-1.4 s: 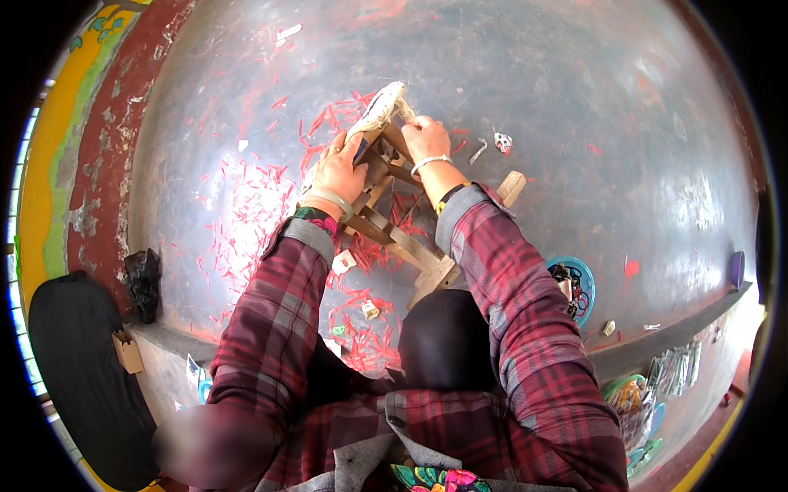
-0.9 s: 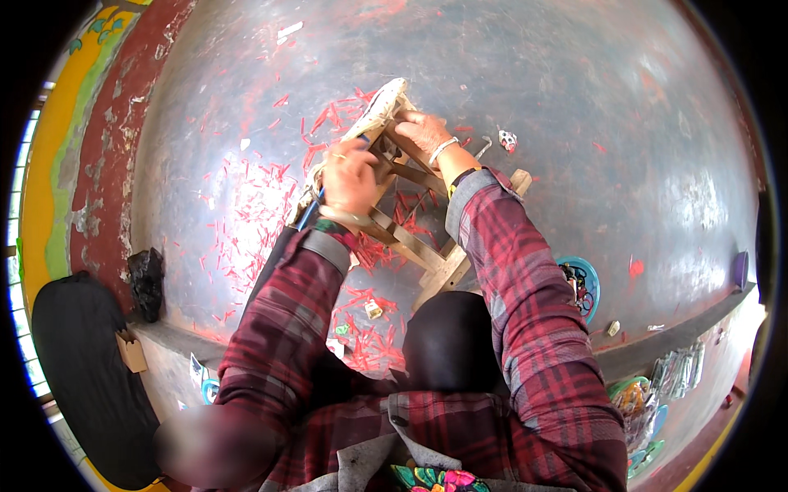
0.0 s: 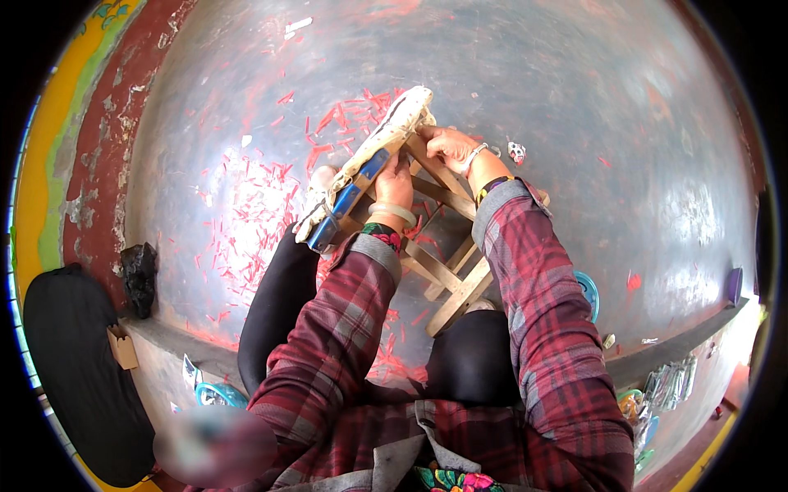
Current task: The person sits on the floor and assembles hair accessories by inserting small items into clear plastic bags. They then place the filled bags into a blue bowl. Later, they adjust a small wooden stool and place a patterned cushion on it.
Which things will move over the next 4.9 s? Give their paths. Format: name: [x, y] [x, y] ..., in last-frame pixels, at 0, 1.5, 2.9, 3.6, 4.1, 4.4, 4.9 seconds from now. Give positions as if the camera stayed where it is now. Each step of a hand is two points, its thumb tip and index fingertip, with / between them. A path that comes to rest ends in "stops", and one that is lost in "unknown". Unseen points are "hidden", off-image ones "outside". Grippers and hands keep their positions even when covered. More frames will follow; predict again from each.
beige dotted cushion with ties: [366, 154] [375, 159] [388, 148] stops
left hand: [404, 160]/[402, 147] [415, 181]/[405, 152] [431, 172]/[427, 153] [432, 172]/[434, 153] [433, 170]/[432, 150] [437, 174]/[431, 150] [434, 167]/[435, 152]
right hand: [430, 152]/[407, 134] [438, 141]/[439, 140] [438, 137]/[438, 138] [446, 141]/[454, 143] [449, 150]/[441, 142] [445, 141]/[442, 140] [464, 136]/[461, 138]

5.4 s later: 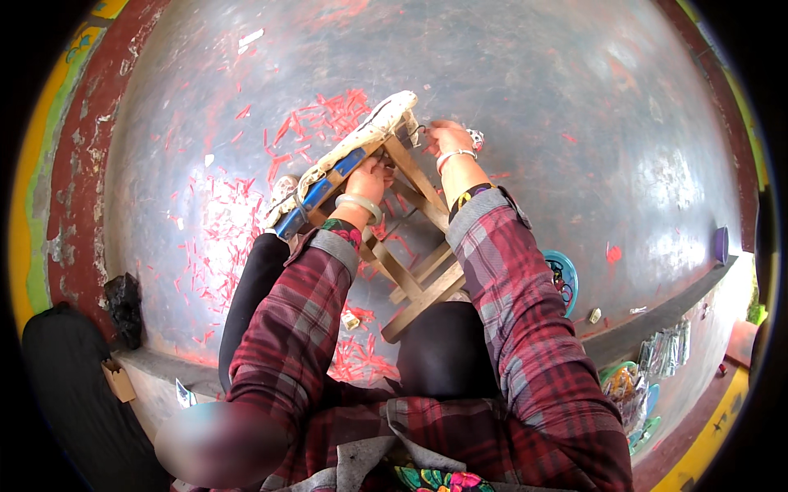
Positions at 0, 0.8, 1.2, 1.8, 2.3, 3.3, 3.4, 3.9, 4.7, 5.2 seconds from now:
beige dotted cushion with ties: [345, 150] [346, 145] [346, 147] [357, 142] [364, 132] [361, 133] [359, 134] [349, 153] [351, 149] [345, 153]
left hand: [382, 161]/[385, 154] [394, 175]/[396, 165] [387, 162]/[389, 149] [388, 183]/[390, 183] [343, 147]/[328, 144] [348, 160]/[347, 152] [348, 178]/[351, 170] [324, 263]/[322, 258] [299, 202]/[293, 204] [286, 221]/[299, 208]
right hand: [430, 125]/[428, 124] [399, 129]/[399, 141] [418, 144]/[419, 145] [420, 159]/[422, 161] [424, 162]/[417, 165] [407, 135]/[411, 128] [396, 125]/[399, 117] [407, 135]/[414, 131] [409, 126]/[411, 123] [354, 205]/[354, 201]

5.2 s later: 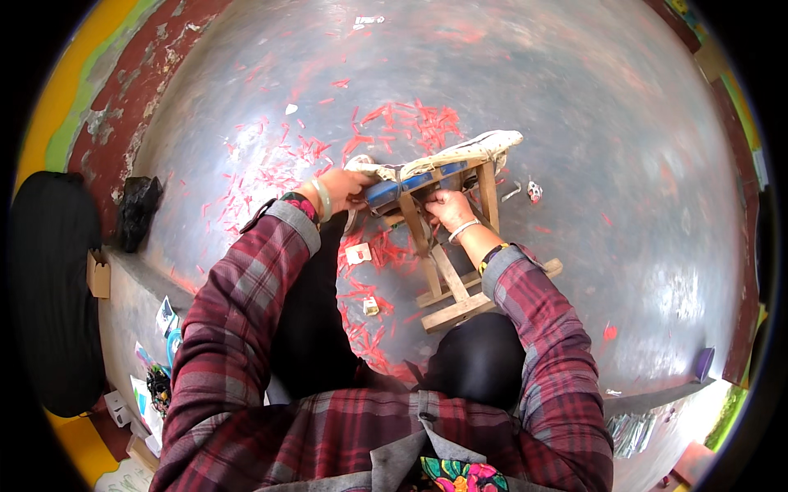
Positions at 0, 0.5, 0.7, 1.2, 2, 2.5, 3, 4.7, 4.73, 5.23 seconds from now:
small wooden stool with blue slats: [443, 228] [446, 230] [444, 231] [444, 230] [450, 230] [451, 229] [450, 229] [445, 227] [446, 226] [499, 88]
beige dotted cushion with ties: [437, 159] [441, 161] [438, 161] [442, 159] [447, 155] [449, 156] [450, 155] [356, 117] [345, 114] [253, 137]
left hand: [364, 193]/[378, 187] [394, 225]/[403, 207] [401, 223]/[409, 208] [396, 219]/[400, 217] [378, 176]/[382, 160] [389, 178]/[390, 178] [386, 179]/[387, 182] [323, 96]/[320, 93] [309, 89]/[305, 86] [214, 106]/[214, 103]
right hand: [425, 205]/[424, 203] [423, 199]/[420, 198] [416, 202]/[414, 203] [436, 210]/[438, 214] [494, 160]/[496, 161] [488, 177]/[477, 166] [477, 167]/[471, 169] [466, 159]/[466, 165] [475, 161]/[474, 166] [547, 109]/[542, 102]

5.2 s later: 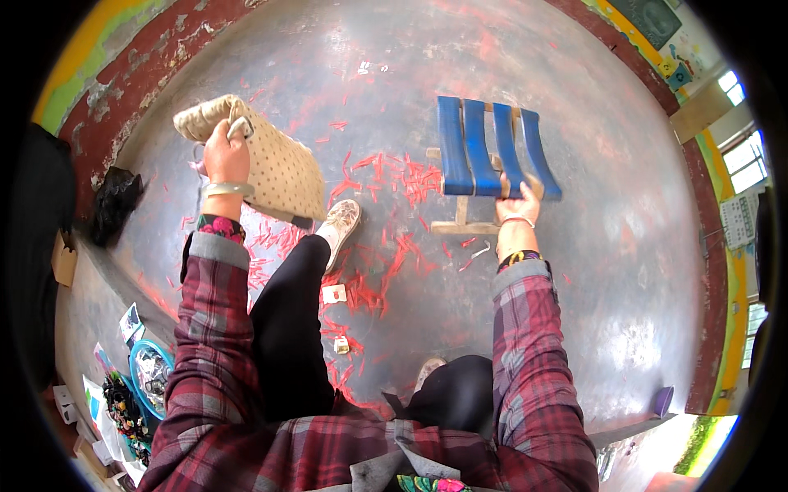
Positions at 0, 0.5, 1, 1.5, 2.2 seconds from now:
small wooden stool with blue slats: [490, 160] [504, 199] stops
beige dotted cushion with ties: [265, 166] [349, 192] [381, 285] [415, 351] [350, 359]
left hand: [236, 125]/[234, 121] [306, 145]/[307, 139] [240, 272]/[246, 230] [374, 347]/[381, 319] [364, 358]/[381, 349]
right hand: [524, 179]/[521, 173] [487, 204]/[464, 228] [505, 274]/[518, 237] [427, 417]/[473, 346] [367, 413]/[363, 391]

